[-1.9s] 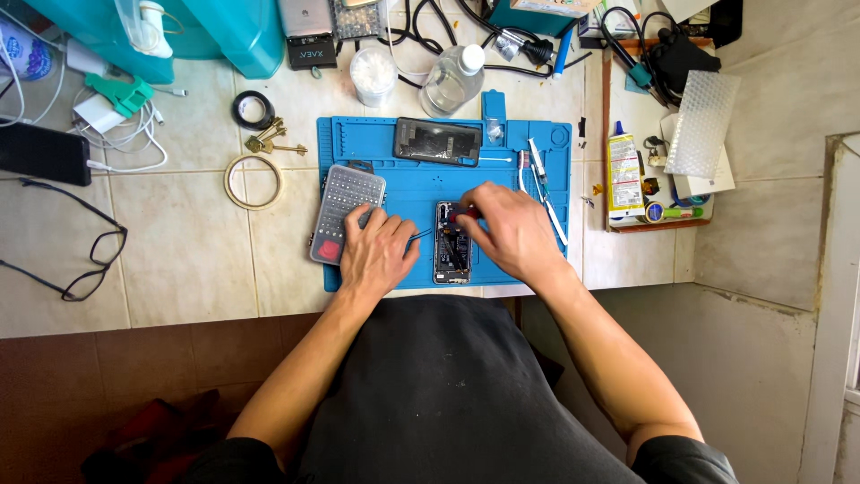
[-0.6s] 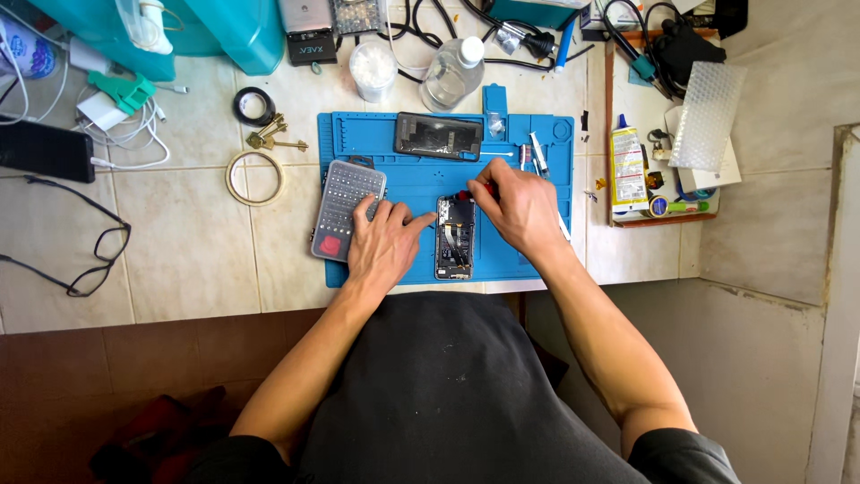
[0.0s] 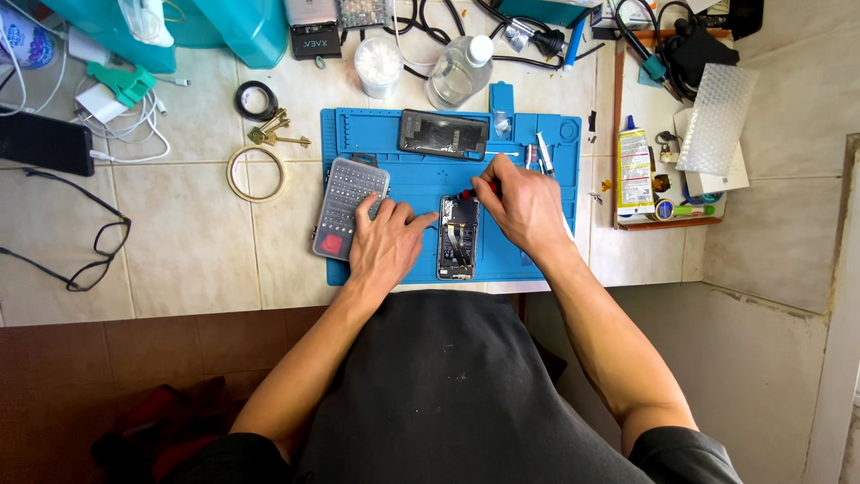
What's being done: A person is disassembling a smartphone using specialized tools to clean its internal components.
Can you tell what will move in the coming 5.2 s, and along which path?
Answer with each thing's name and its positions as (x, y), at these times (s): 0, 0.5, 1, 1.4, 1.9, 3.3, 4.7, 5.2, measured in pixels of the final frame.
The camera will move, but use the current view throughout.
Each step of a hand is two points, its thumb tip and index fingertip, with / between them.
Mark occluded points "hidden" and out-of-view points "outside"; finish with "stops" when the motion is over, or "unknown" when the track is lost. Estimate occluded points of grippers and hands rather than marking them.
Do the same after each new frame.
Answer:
red and black precision screwdriver: (484, 188) hidden hidden hidden (460, 208) (466, 195) (471, 197) (475, 196)
right hand: (473, 179)/(491, 188) (440, 198)/(466, 196) (435, 191)/(454, 192) (443, 186)/(452, 185) (463, 212)/(449, 174) (474, 203)/(468, 189) (473, 209)/(471, 184) (472, 197)/(480, 187)

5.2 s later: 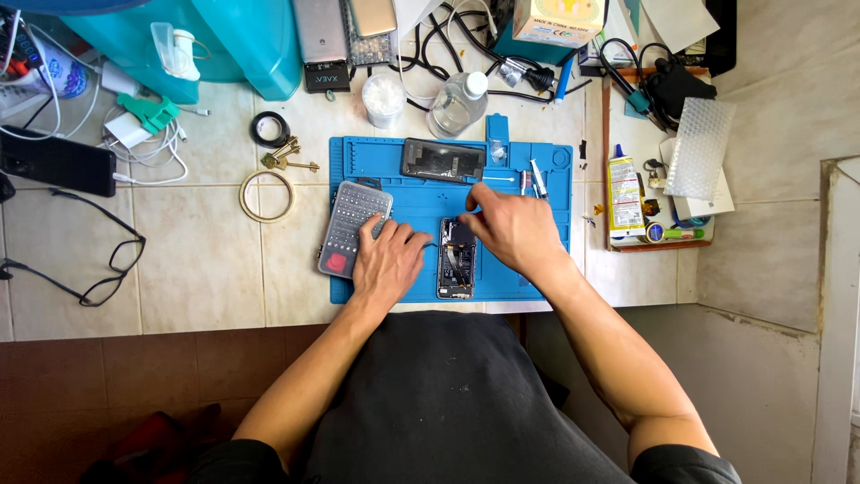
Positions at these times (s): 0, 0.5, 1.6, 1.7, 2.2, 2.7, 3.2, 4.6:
red and black precision screwdriver: (472, 215) (511, 218) (511, 222) (511, 220) (529, 211) (554, 215) (553, 227) (544, 233)
black curved tweezers: hidden (424, 245) (423, 243) (423, 242) (414, 230) (412, 200) (428, 205) (447, 213)
left hand: (419, 248)/(424, 241) (416, 249)/(421, 241) (416, 245)/(423, 232) (422, 254)/(421, 236) (426, 232)/(425, 221) (420, 202)/(426, 192) (438, 205)/(446, 194) (450, 212)/(459, 208)
right hand: (469, 216)/(476, 207) (527, 215)/(526, 216) (540, 215)/(530, 221) (541, 214)/(531, 220) (565, 208)/(553, 214) (595, 217)/(582, 219) (586, 227)/(577, 229) (573, 229)/(565, 235)

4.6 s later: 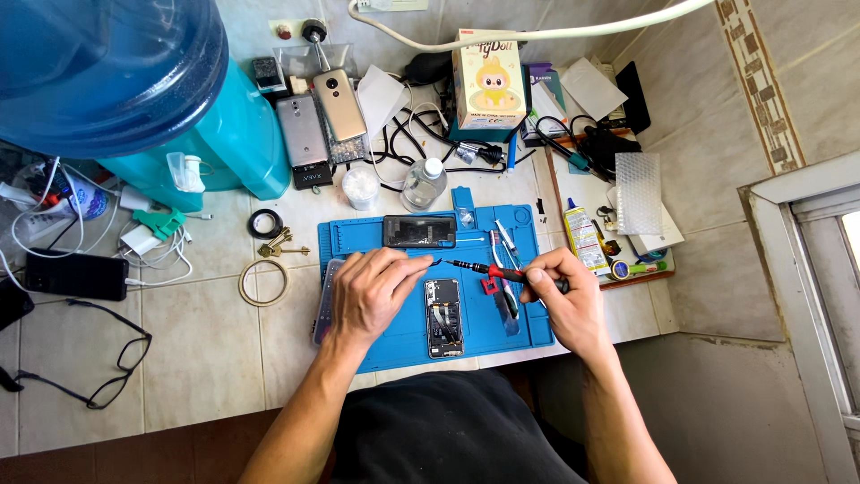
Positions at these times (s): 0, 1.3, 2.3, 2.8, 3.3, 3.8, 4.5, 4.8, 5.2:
red and black precision screwdriver: (508, 274) (510, 266) (509, 267) (479, 282) (474, 277) (486, 273) (472, 276) (478, 272) (477, 269)
black curved tweezers: (421, 268) (400, 311) hidden hidden hidden hidden hidden hidden hidden
left hand: (424, 267)/(430, 262) (404, 311)/(407, 303) (406, 329)/(414, 318) (424, 319)/(417, 284) (416, 304)/(416, 291) (415, 301)/(418, 288) (421, 293)/(425, 281) stops
right hand: (531, 268)/(526, 274) (515, 272)/(520, 265) (513, 266)/(523, 261) (477, 296)/(488, 295) (478, 290)/(487, 292) (492, 289)/(503, 287) (463, 304)/(484, 294) (471, 301)/(494, 293) (471, 299)/(495, 291)

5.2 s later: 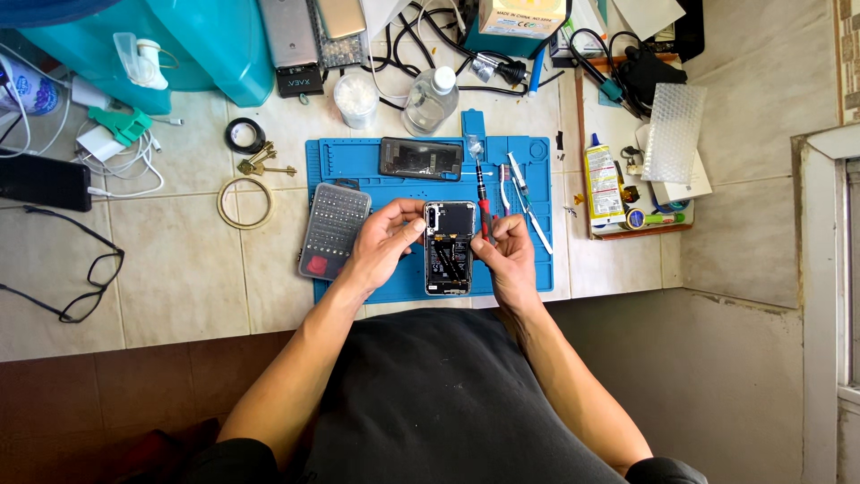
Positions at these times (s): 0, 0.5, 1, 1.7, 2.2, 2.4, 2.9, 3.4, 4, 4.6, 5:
red and black precision screwdriver: (484, 207) (481, 209) (482, 210) (474, 223) (472, 226) (472, 227) (474, 233) (483, 225) (494, 230) (466, 233) (466, 232)
left hand: (421, 224)/(426, 210) (421, 222)/(426, 206) (421, 224)/(426, 206) (423, 229)/(425, 214) (419, 236)/(427, 223) (420, 237)/(426, 219) (418, 235)/(432, 213) (413, 237)/(423, 209) (407, 243)/(419, 214) (408, 276)/(411, 250) (410, 273)/(411, 250)
right hand: (473, 240)/(501, 233) (473, 240)/(498, 233) (475, 239)/(499, 234) (465, 246)/(485, 241) (470, 248)/(484, 243) (470, 250)/(484, 245) (475, 250)/(486, 244) (486, 237)/(494, 231) (510, 225)/(509, 227) (473, 224)/(479, 227) (474, 222)/(480, 226)

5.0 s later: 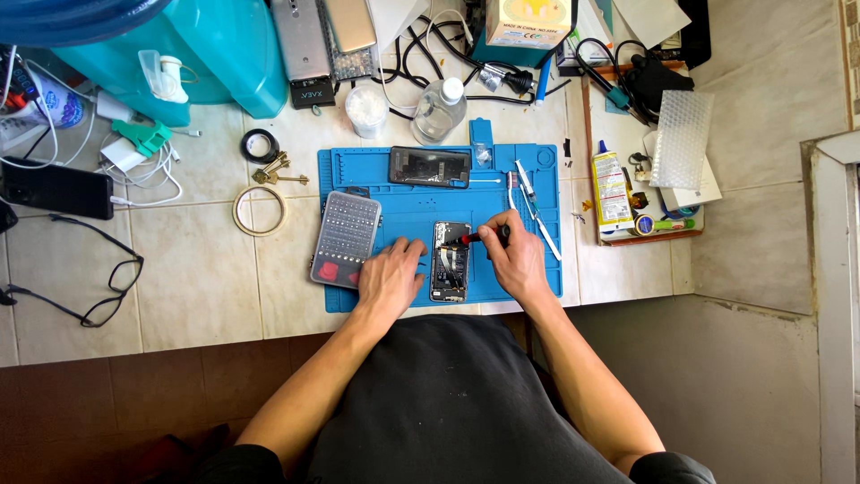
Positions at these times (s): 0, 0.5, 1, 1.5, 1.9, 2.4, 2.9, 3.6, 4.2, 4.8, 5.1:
left hand: (420, 279)/(421, 256) (419, 277)/(421, 255) (419, 277)/(422, 255) (421, 276)/(422, 253) (421, 274)/(424, 253) (411, 267)/(420, 261) (408, 269)/(412, 255) (412, 260)/(412, 254) (413, 258)/(412, 252) (398, 260)/(411, 241) (402, 255)/(412, 239)
right hand: (483, 228)/(489, 232) (481, 227)/(488, 231) (452, 243)/(464, 240) (431, 240)/(437, 233) (436, 240)/(442, 235) (439, 245)/(441, 240) (443, 241)/(440, 238) (432, 241)/(449, 236) (447, 249)/(446, 241) (443, 238)/(451, 237) (435, 236)/(452, 236)

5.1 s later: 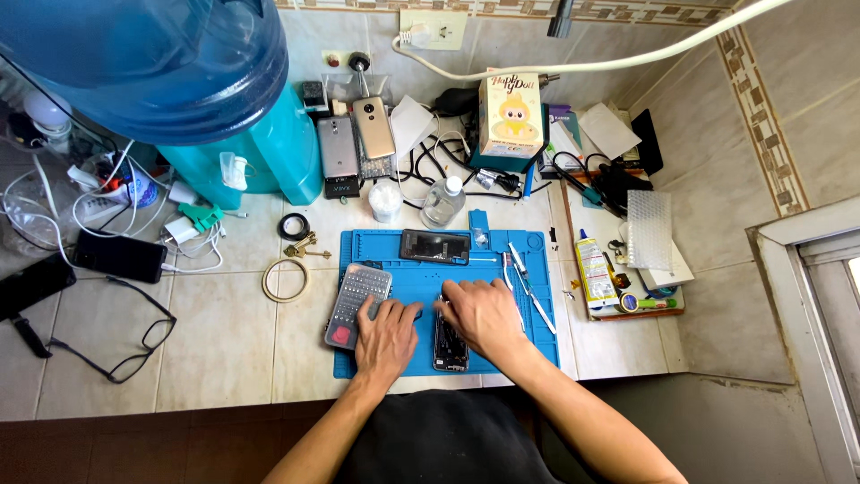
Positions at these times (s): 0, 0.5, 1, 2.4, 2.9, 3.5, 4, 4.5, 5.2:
red and black precision screwdriver: hidden (455, 303) (455, 303) (457, 304) (458, 305) (459, 308) (464, 310) (479, 300) (510, 289)
black curved tweezers: (415, 316) (417, 317) (418, 318) (414, 318) (416, 319) (415, 319) (419, 323) (415, 326) (417, 291)
left hand: (409, 322)/(418, 307) (410, 322)/(418, 315) (413, 324)/(419, 314) (424, 317)/(420, 312) (415, 322)/(418, 315) (423, 318)/(418, 316) (421, 320)/(409, 331) (423, 322)/(415, 328) (424, 295)/(423, 286)
right hand: (439, 299)/(453, 301) (455, 314)/(456, 291) (462, 316)/(459, 296) (460, 309)/(462, 297) (452, 305)/(460, 298) (456, 304)/(465, 303) (464, 305)/(472, 305) (488, 308)/(484, 299) (530, 298)/(532, 291)

